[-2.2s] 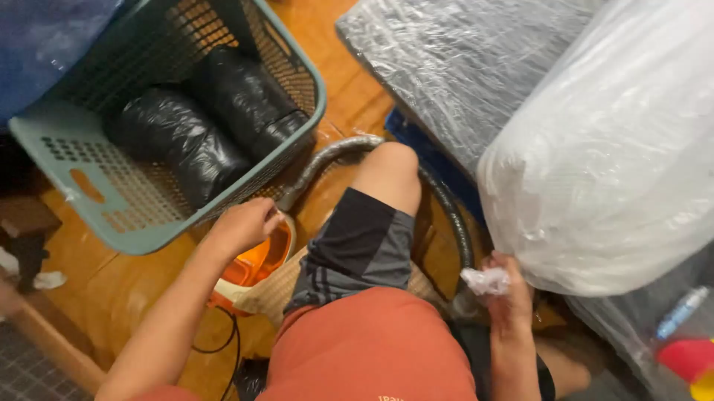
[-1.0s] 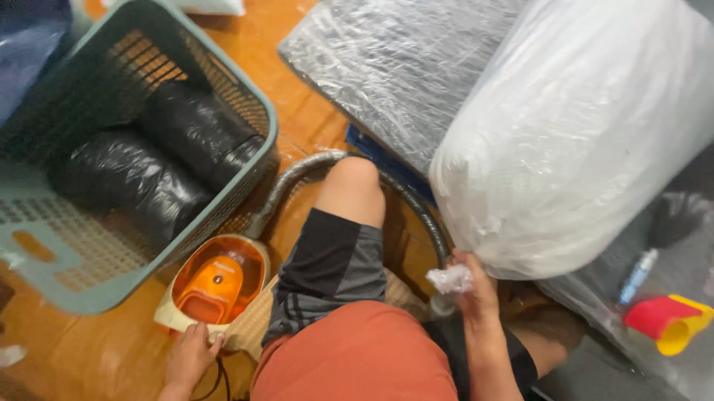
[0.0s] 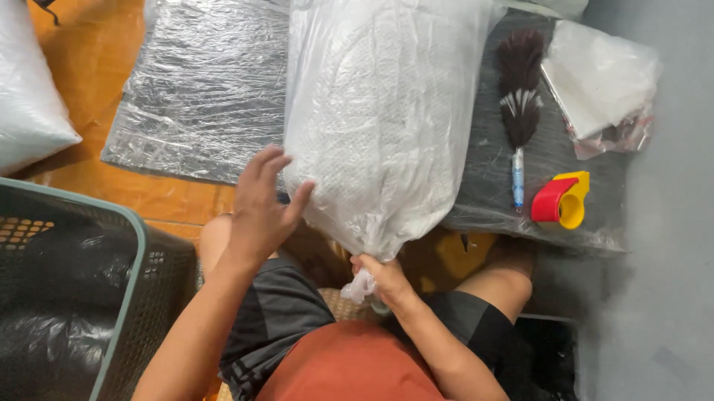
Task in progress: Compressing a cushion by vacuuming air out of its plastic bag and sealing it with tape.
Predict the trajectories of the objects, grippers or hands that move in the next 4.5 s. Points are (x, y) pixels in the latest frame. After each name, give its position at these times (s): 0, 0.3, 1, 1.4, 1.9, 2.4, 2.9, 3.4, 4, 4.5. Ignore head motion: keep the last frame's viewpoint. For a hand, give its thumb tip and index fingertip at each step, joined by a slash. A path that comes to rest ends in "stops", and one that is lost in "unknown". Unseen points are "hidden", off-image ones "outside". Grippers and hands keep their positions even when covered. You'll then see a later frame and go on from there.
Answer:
white cushion in clear plastic bag: (382, 117) (382, 127) (389, 115) (385, 110) (389, 103) stops
left hand: (308, 182)/(286, 157) (413, 91)/(379, 42) (408, 99)/(381, 53) (407, 102)/(380, 57) (406, 103)/(378, 60) (403, 104)/(376, 63) stops

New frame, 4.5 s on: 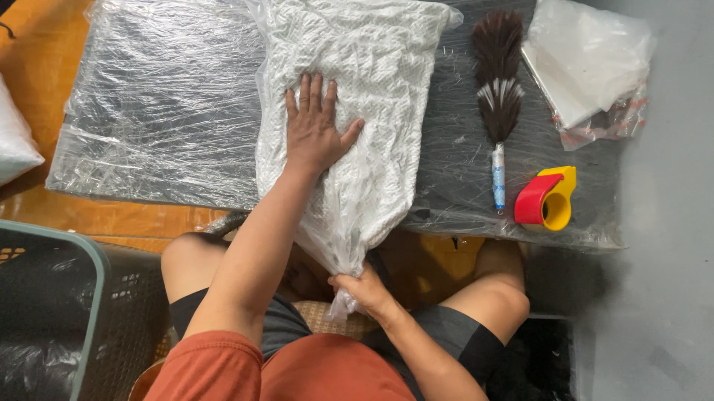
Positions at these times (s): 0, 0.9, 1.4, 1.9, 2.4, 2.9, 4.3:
white cushion in clear plastic bag: (346, 120) (343, 121) (339, 124) (321, 130) (329, 139) (331, 117) (333, 128)
left hand: (361, 121)/(330, 81) (424, 187)/(405, 145) (422, 192)/(404, 142) (323, 193)/(293, 152) (325, 191)/(300, 149) stops
right hand: (337, 280)/(333, 268) (328, 276)/(331, 266) (335, 272)/(339, 260) (336, 275)/(339, 276) (344, 271)/(348, 269) (343, 270)/(349, 262) (325, 264)/(338, 243)

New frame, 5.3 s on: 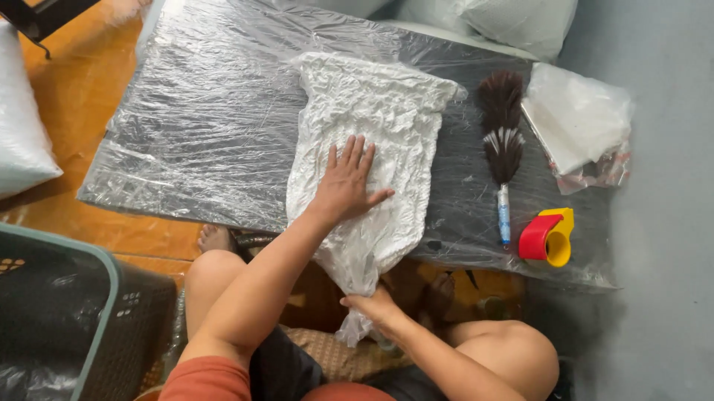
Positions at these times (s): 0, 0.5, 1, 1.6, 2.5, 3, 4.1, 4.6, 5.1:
left hand: (390, 190)/(369, 144) (393, 196)/(375, 148) (390, 190)/(376, 148) (415, 258)/(416, 207) (421, 251)/(420, 202) (401, 218)/(389, 173) stops

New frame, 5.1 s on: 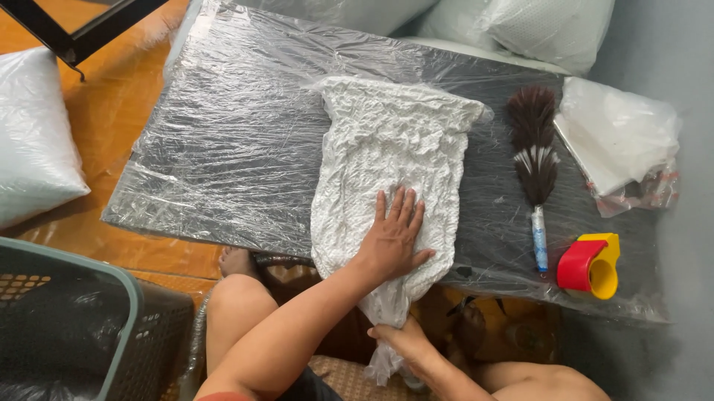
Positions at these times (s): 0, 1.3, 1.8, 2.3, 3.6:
left hand: (434, 251)/(421, 201) (430, 249)/(417, 201) (431, 248)/(418, 201) (432, 249)/(418, 201) (428, 205)/(408, 189)

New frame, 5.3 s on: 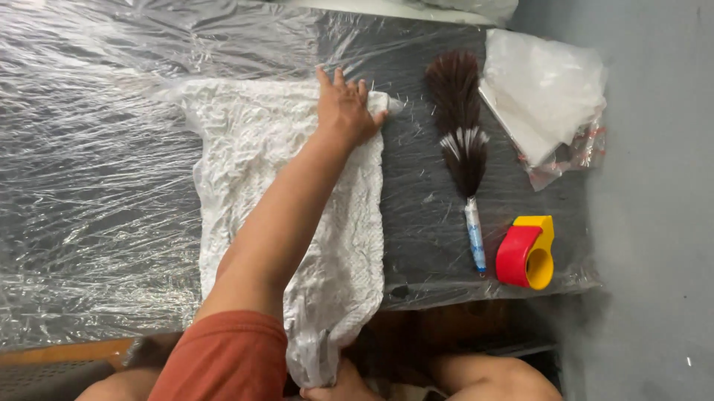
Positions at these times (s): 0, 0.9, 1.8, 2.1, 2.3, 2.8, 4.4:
white cushion in clear plastic bag: (299, 206) (294, 214) (288, 214) (284, 212) (283, 216) (280, 219) (284, 198)
left hand: (387, 116)/(362, 84) (223, 303)/(190, 301) (233, 289)/(227, 290) (227, 285)/(223, 290) (215, 267)/(202, 270) (225, 253)/(203, 257) (267, 31)/(237, 36)
right hand: outside/(312, 362) (308, 378)/(317, 367) (308, 373)/(318, 364) (307, 375)/(317, 369) (307, 376)/(317, 372) (301, 374)/(310, 367) (311, 377)/(313, 338)

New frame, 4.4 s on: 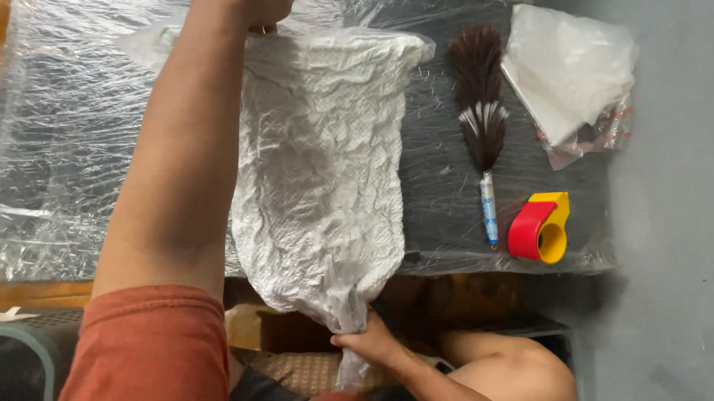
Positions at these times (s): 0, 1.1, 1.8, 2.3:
white cushion in clear plastic bag: (321, 173) (330, 209) (335, 205) (338, 218)
left hand: (313, 5)/(283, 10) (341, 208)/(310, 133) (360, 177)/(341, 115) (438, 173)/(403, 127)
right hand: (340, 343)/(342, 308) (337, 341)/(336, 322) (335, 337)/(332, 317) (330, 340)/(328, 315)

